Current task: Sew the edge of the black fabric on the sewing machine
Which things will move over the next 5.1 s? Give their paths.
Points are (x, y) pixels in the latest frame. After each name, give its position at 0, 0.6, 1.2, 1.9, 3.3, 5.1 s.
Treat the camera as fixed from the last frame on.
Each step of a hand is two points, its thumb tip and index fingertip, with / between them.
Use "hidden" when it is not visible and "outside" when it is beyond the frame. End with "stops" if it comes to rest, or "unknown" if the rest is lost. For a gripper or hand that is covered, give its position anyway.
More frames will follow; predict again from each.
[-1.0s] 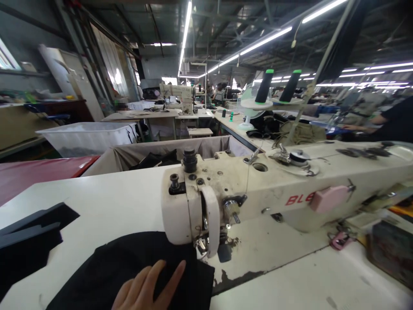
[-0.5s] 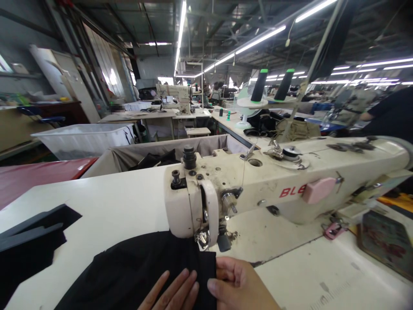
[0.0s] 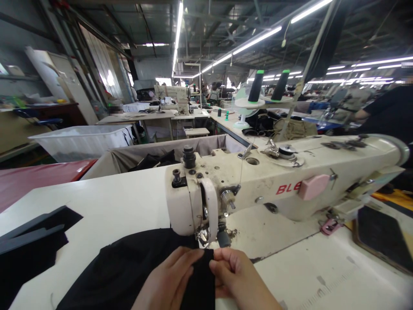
black fabric panel: (137, 269) (137, 270) (138, 269) (138, 268) (135, 266) (126, 273)
left hand: (191, 272)/(204, 257) (205, 258)/(210, 253) (203, 252)/(206, 257) (206, 252)/(208, 256) (192, 239)/(194, 247) (183, 286)/(202, 272)
right hand: (204, 266)/(206, 269) (206, 266)/(206, 272) (208, 256)/(207, 270) (206, 266)/(206, 274) (208, 267)/(197, 251) unknown

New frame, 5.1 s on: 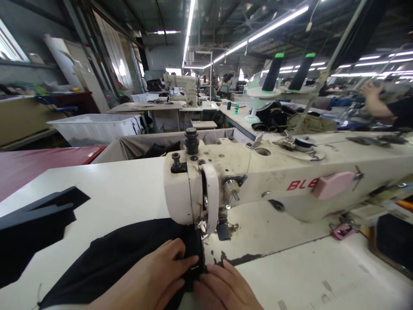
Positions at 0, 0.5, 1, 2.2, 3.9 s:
black fabric panel: (124, 254) (121, 251) (118, 248) (122, 241) (118, 238)

